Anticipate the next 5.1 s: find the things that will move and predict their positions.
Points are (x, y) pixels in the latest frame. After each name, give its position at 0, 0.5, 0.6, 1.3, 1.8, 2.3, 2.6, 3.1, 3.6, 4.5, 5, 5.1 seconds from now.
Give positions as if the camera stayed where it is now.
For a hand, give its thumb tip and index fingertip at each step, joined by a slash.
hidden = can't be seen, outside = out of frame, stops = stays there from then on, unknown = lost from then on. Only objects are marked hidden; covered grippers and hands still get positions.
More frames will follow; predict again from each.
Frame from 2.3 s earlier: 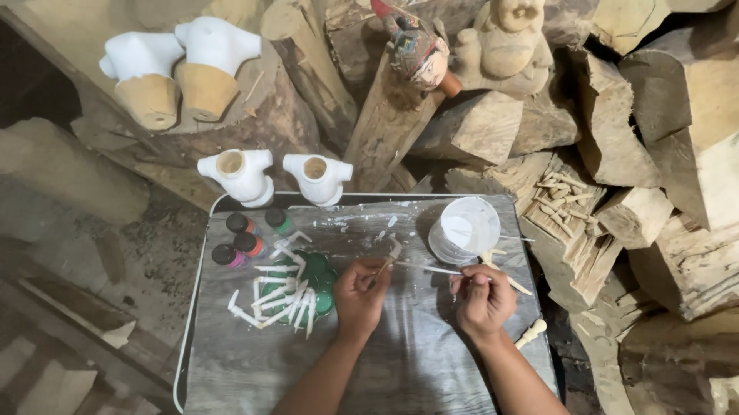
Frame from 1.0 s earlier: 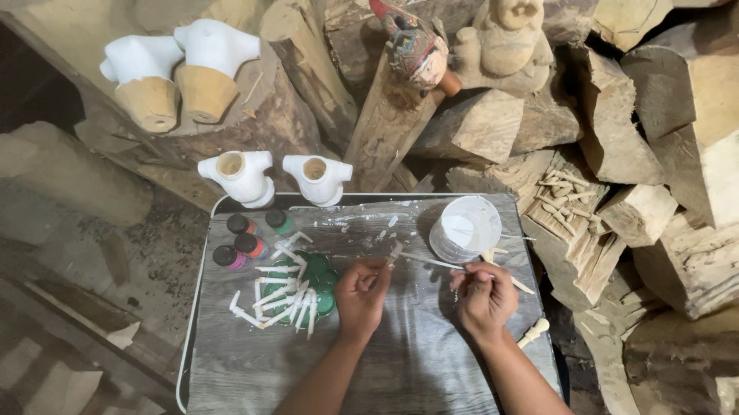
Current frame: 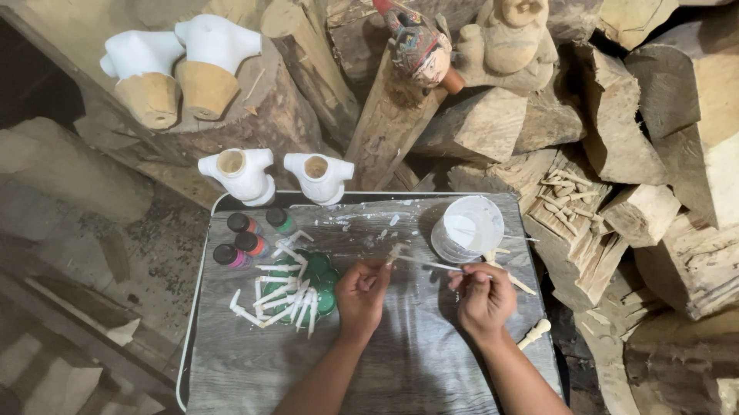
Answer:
right hand: (484, 272)/(465, 270) (492, 270)/(474, 269) (489, 275)/(471, 271) (491, 273)/(472, 270) (485, 270)/(467, 268) (494, 271)/(475, 269) (491, 276)/(478, 271) (475, 291)/(463, 283) (476, 288)/(465, 280) (484, 288)/(472, 277) (477, 288)/(465, 283) (482, 292)/(469, 284)

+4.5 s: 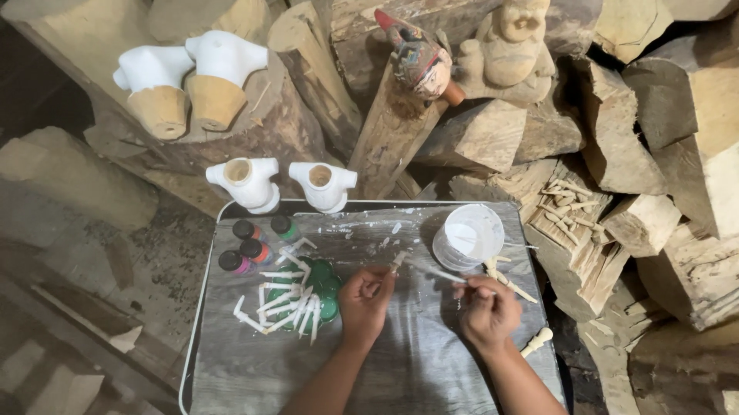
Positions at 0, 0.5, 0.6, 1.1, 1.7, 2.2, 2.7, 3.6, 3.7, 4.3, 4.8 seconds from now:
thin paintbrush: (447, 276) (438, 283) (440, 282) (441, 276) (441, 279) (496, 252) (487, 254) (483, 249) (492, 246) (456, 276) (446, 273)
left hand: (393, 277)/(391, 283) (390, 277)/(391, 278) (391, 278)/(393, 277) (390, 279)/(391, 276) (388, 275)/(392, 282) (386, 276)/(384, 283) (389, 277)/(388, 279) (378, 274)/(386, 281) stops
right hand: (485, 296)/(473, 285) (479, 295)/(467, 291) (484, 300)/(471, 291) (479, 291)/(466, 284) (476, 299)/(465, 290) (544, 283)/(533, 275) (498, 255)/(488, 254) (518, 268)/(507, 257) (530, 277)/(522, 263) (503, 298)/(493, 288) (490, 289)/(481, 284)

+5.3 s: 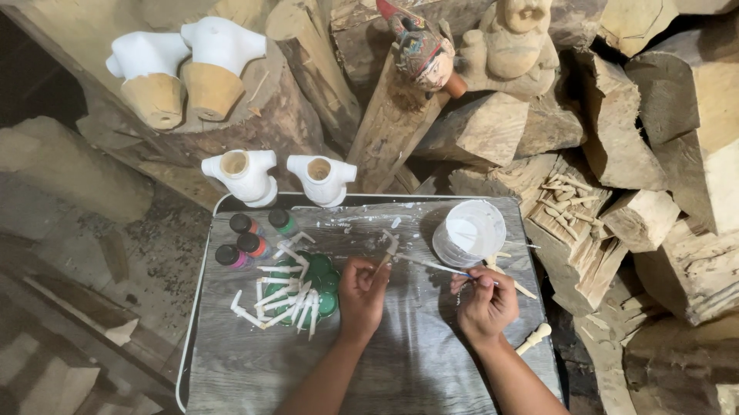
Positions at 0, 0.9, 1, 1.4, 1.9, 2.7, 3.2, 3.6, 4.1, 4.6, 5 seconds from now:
right hand: (488, 280)/(478, 278) (477, 287)/(467, 279) (475, 288)/(464, 280) (470, 289)/(459, 283) (463, 294)/(451, 286) (460, 291)/(453, 283) (463, 295)/(454, 287) (460, 295)/(451, 285) (465, 292)/(457, 284) (463, 293)/(454, 286) (457, 292)/(450, 286)

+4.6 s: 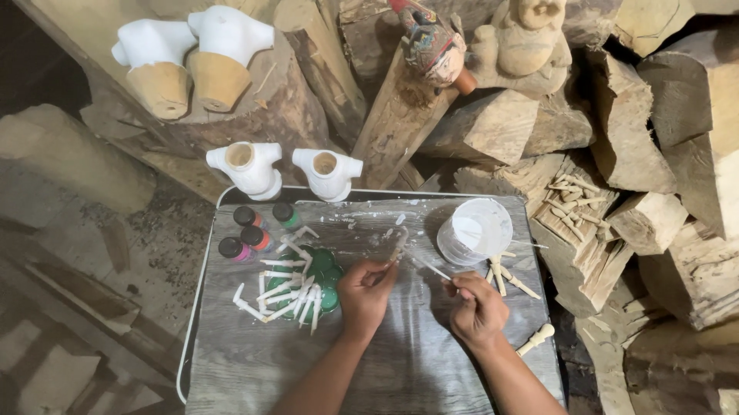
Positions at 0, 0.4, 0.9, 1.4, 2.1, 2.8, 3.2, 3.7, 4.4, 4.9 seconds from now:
left hand: (397, 270)/(392, 270) (396, 269)/(392, 269) (397, 270)/(391, 269) (395, 271)/(391, 270) (394, 268)/(391, 260) (395, 271)/(389, 259) (394, 269)/(388, 260) (393, 269)/(387, 264) (393, 267)/(377, 268) (392, 268)/(377, 268)
right hand: (468, 292)/(458, 285) (462, 291)/(454, 284) (468, 292)/(460, 285) (462, 295)/(456, 287) (461, 303)/(452, 295) (461, 301)/(451, 292) (464, 300)/(455, 289) (474, 303)/(464, 293) (477, 298)/(468, 287) (457, 302)/(448, 295)

